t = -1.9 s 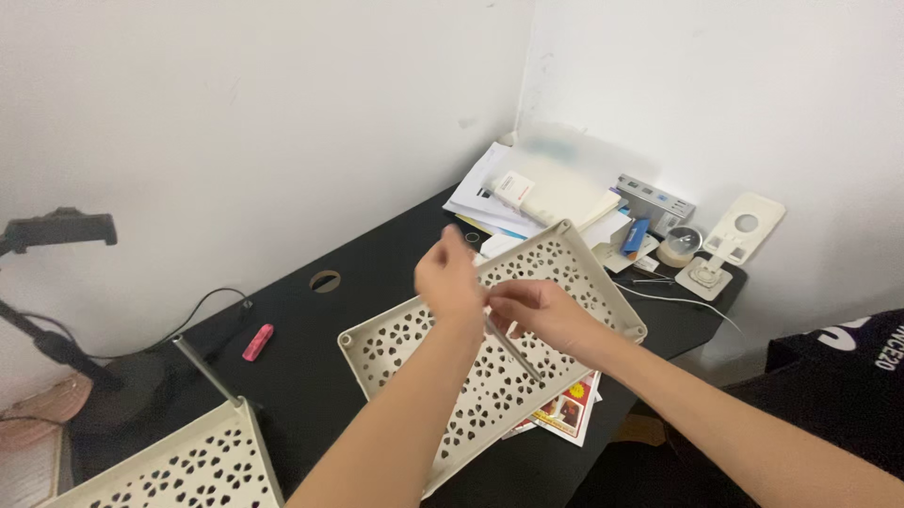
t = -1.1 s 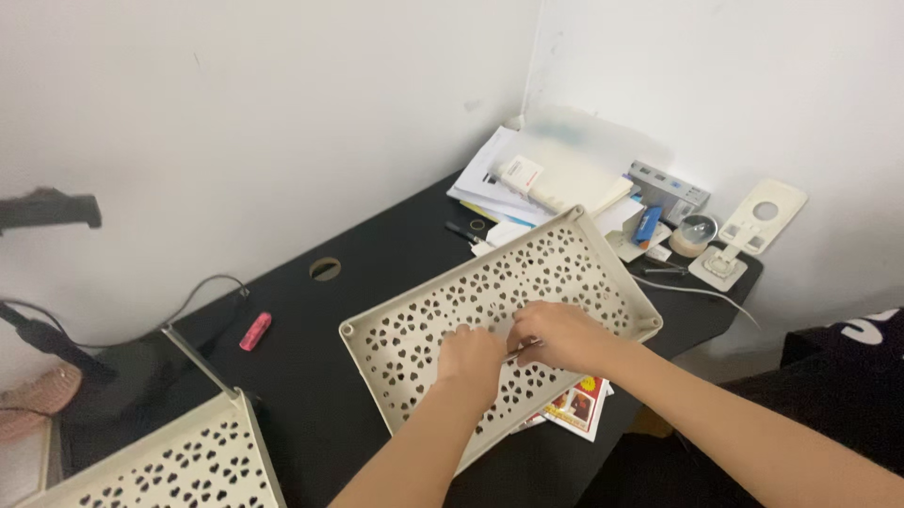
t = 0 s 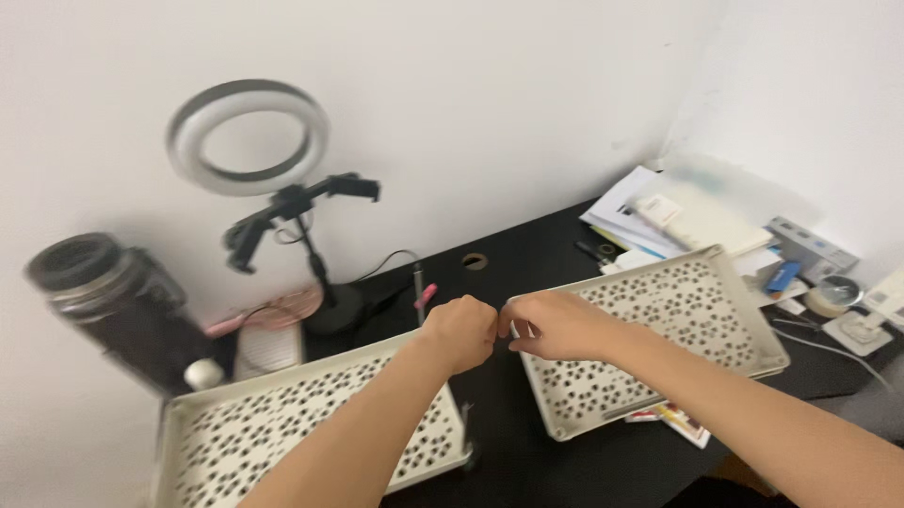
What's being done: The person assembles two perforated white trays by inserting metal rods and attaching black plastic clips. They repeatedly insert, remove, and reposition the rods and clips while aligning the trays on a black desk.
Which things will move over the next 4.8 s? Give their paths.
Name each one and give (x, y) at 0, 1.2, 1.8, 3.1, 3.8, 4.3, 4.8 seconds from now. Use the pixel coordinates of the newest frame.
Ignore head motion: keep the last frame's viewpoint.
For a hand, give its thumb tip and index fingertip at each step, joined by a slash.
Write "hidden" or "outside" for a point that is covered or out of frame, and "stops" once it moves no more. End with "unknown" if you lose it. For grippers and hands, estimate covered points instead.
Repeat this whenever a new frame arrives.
metal rod: (466, 426) (469, 409) (473, 394) (591, 356) hidden hidden hidden
left hand: (482, 343)/(486, 340) (462, 441)/(458, 437) (459, 439)/(456, 431) (552, 371)/(550, 363) (546, 380)/(543, 366) (349, 418)/(341, 389) (183, 504)/(188, 494)
right hand: (518, 350)/(513, 337) (452, 407)/(465, 410) (457, 384)/(476, 394) (603, 350)/(626, 346) (595, 357)/(613, 346) (379, 405)/(374, 358) outside

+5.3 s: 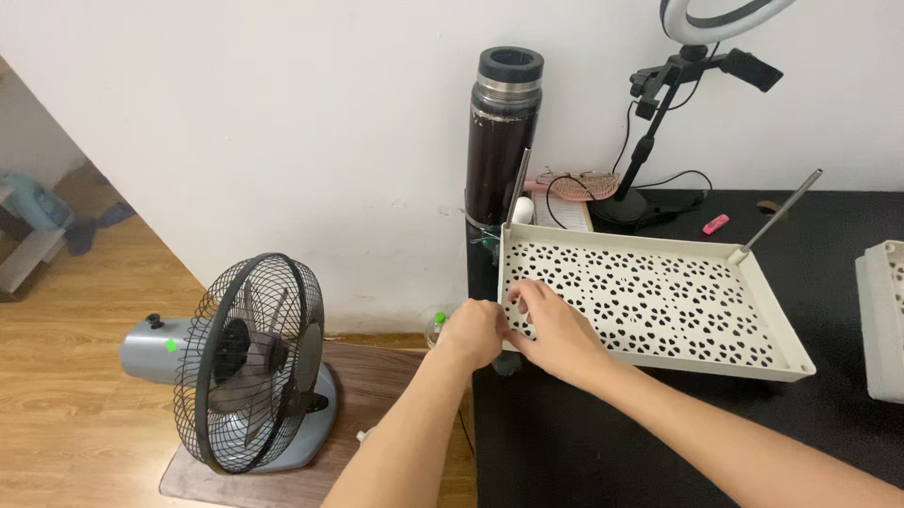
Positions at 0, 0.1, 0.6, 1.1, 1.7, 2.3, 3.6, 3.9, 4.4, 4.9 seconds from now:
white perforated tray: (643, 302) (641, 300) (649, 317) (654, 329) (650, 332) (642, 330) (634, 337) (620, 347) (595, 319) (595, 319)
metal rod: (517, 188) (517, 188) (517, 188) (517, 188) (505, 191) (503, 195) (496, 201) (509, 184) (697, 202) outside
left hand: (496, 334)/(500, 329) (502, 341)/(499, 321) (503, 305)/(496, 293) (502, 257)/(499, 241) (501, 242)/(500, 244) (498, 250)/(503, 242) (500, 254)/(496, 252) (497, 260)/(496, 254) (618, 247)/(615, 240) (817, 324)/(809, 318)
right hand: (509, 335)/(512, 299) (510, 342)/(499, 294) (523, 303)/(521, 283) (510, 255)/(510, 224) (499, 235)/(501, 233) (499, 226)/(502, 228) (492, 238)/(498, 225) (503, 221)/(503, 215) (637, 230)/(633, 235) (902, 315)/(885, 326)

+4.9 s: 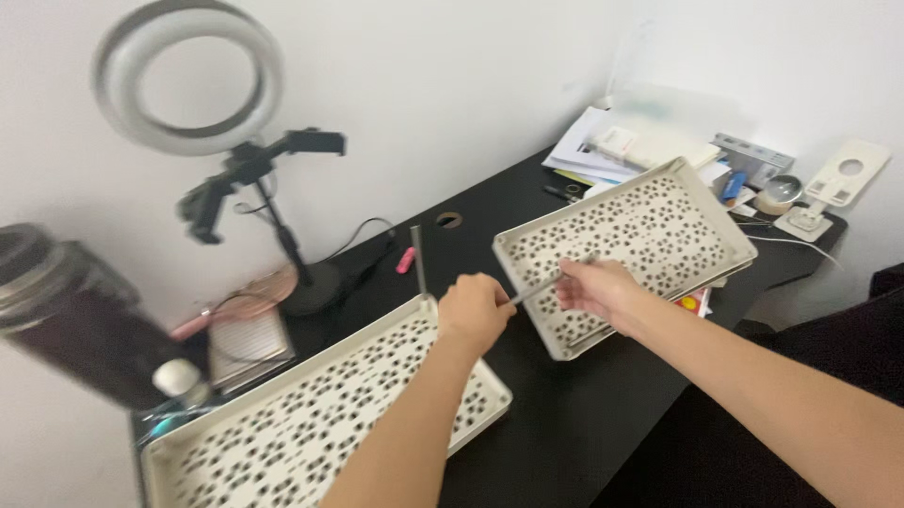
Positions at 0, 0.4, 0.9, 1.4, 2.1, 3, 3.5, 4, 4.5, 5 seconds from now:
white perforated tray: (318, 423) (318, 423) (318, 423) (318, 423) (344, 434) (341, 426) (356, 394) (356, 394) (356, 394) (328, 429)
metal rod: (548, 282) (582, 284) (578, 303) (578, 303) (578, 303) hidden hidden hidden hidden hidden
metal rod: (420, 261) (420, 261) (420, 261) (420, 261) (410, 258) (412, 248) (529, 224) (591, 277) (597, 304) (597, 304)
left hand: (510, 311)/(504, 308) (533, 308)/(538, 304) (533, 282)/(530, 271) (425, 296)/(417, 290) (418, 304)/(416, 298) (425, 307)/(419, 297) (497, 256)/(495, 251) (536, 295)/(540, 293) (546, 303)/(541, 294) (498, 422)/(495, 380)
right hand: (559, 264)/(558, 275) (592, 278)/(594, 285) (581, 246)/(602, 249) (423, 268)/(430, 240) (411, 284)/(422, 284) (419, 271)/(425, 273) (555, 209)/(556, 220) (603, 283)/(613, 283) (592, 273)/(590, 271) (489, 345)/(490, 348)

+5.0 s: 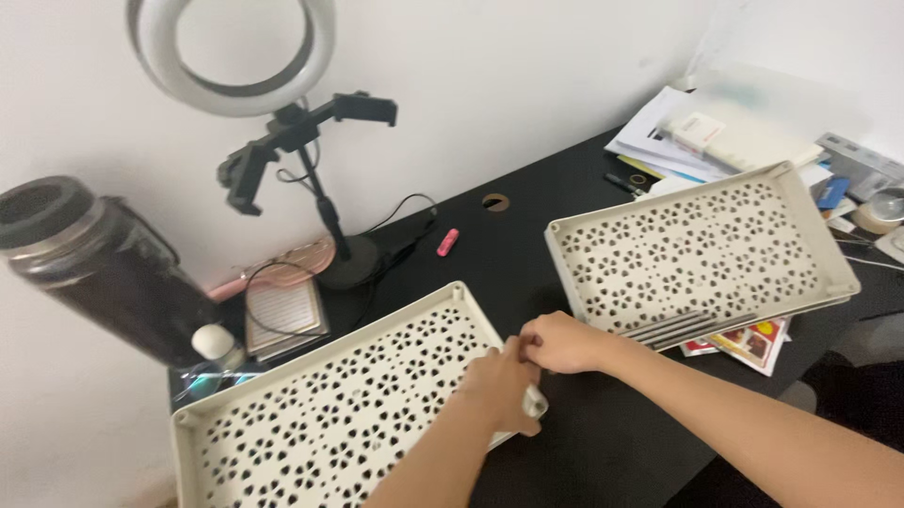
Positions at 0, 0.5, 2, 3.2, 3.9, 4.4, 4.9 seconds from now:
white perforated tray: (346, 416) (321, 420) (215, 409) (305, 369) (286, 381) (316, 385) (396, 345)
black caster wheel: hidden hidden (523, 309) (681, 324) (749, 335) stops
left hand: (527, 438)/(526, 389) (516, 390)/(513, 385) (408, 203)/(400, 235) (513, 299)/(485, 282) (507, 265)/(469, 258) (515, 227)/(471, 233) (514, 251)/(482, 262)
right hand: (525, 351)/(525, 353) (543, 365)/(529, 378) (493, 268)/(498, 318) (660, 339)/(676, 319) (598, 279)/(600, 269) (387, 309)/(414, 308) (465, 260)/(466, 280)

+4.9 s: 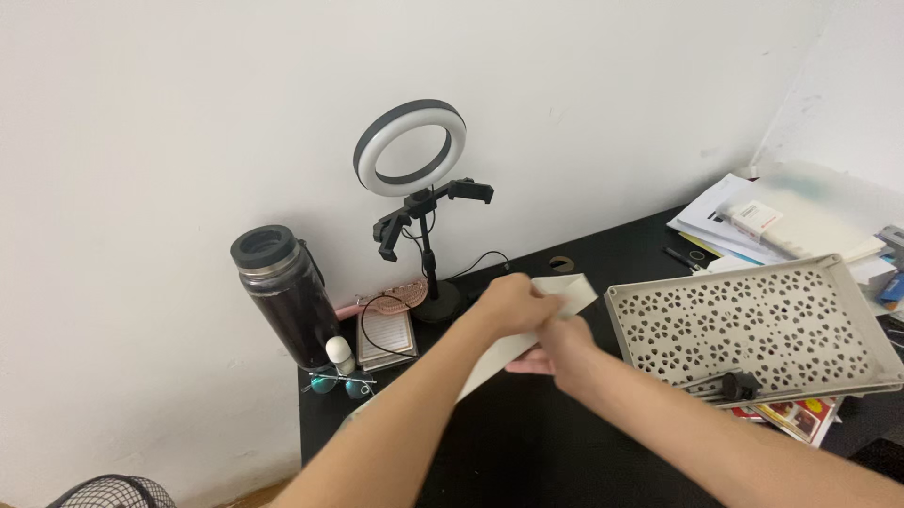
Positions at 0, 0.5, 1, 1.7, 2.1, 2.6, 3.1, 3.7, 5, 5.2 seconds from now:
white perforated tray: (473, 360) (528, 336) (533, 334) (483, 349) (480, 340) (488, 342) (490, 339) (486, 338) (478, 353) (469, 356)
black caster wheel: hidden hidden hidden (408, 420) (413, 416) (415, 414) (423, 413) (409, 400) (508, 364) (613, 357)
black caster wheel: hidden hidden (620, 361) (560, 341) stops
left hand: (566, 304)/(541, 307) (505, 369)/(473, 353) (538, 319)/(490, 322) (483, 335)/(456, 324) (471, 332)/(436, 352) (470, 319)/(449, 343) (472, 317)/(453, 342) (466, 314)/(447, 341) (465, 351)/(440, 349) (442, 354)/(420, 346)
right hand: (531, 306)/(529, 319) (598, 287)/(592, 300) (496, 372)/(488, 371) (394, 376)/(406, 408) (414, 368)/(414, 393) (439, 370)/(427, 401) (435, 363)/(434, 393) (422, 395)/(442, 388) (512, 332)/(507, 354) (608, 328)/(609, 339)

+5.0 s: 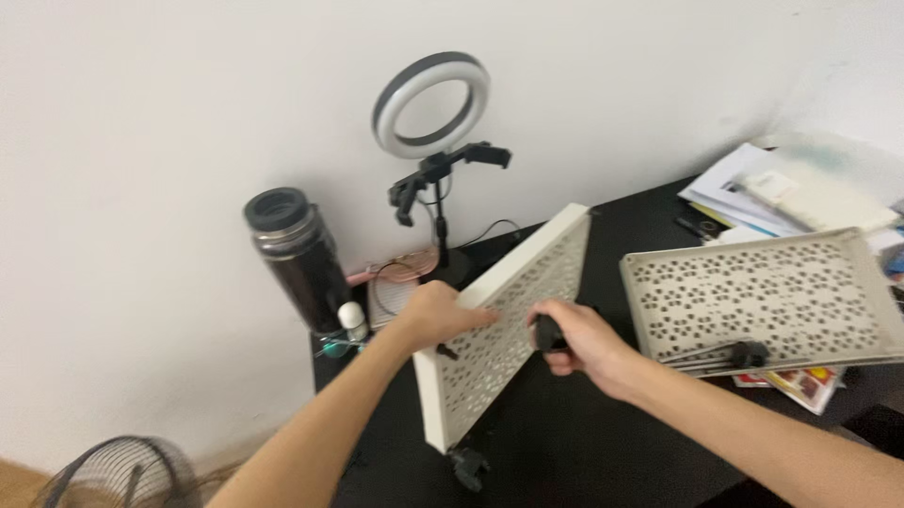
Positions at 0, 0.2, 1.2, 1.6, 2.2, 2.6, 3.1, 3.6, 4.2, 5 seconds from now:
white perforated tray: (501, 325) (492, 327) (498, 316) (498, 315) (501, 345) (469, 339) (475, 322) (471, 341) (471, 332) (467, 326)
black caster wheel: (548, 333) (651, 333) (754, 356) (724, 363) (745, 362) stops
black caster wheel: (584, 318) (584, 318) (584, 318) (584, 318) (601, 327) (610, 296) (638, 294) (646, 305) (639, 297) (645, 295)
left hand: (490, 322)/(462, 320) (466, 324)/(442, 315) (452, 326)/(431, 296) (450, 329)/(430, 300) (460, 338)/(438, 326) (408, 344)/(400, 330) (393, 327)/(388, 306) (386, 350)/(358, 348) (412, 361)/(388, 316) (605, 298)/(621, 249)
right hand: (540, 305)/(534, 327) (636, 307)/(635, 318) (739, 369)/(754, 341) (721, 379)/(733, 339) (659, 333)/(668, 307) (591, 351)/(602, 314) (614, 300)/(644, 283) (627, 307)/(634, 316) (620, 292)/(629, 296) (630, 289)/(643, 281)

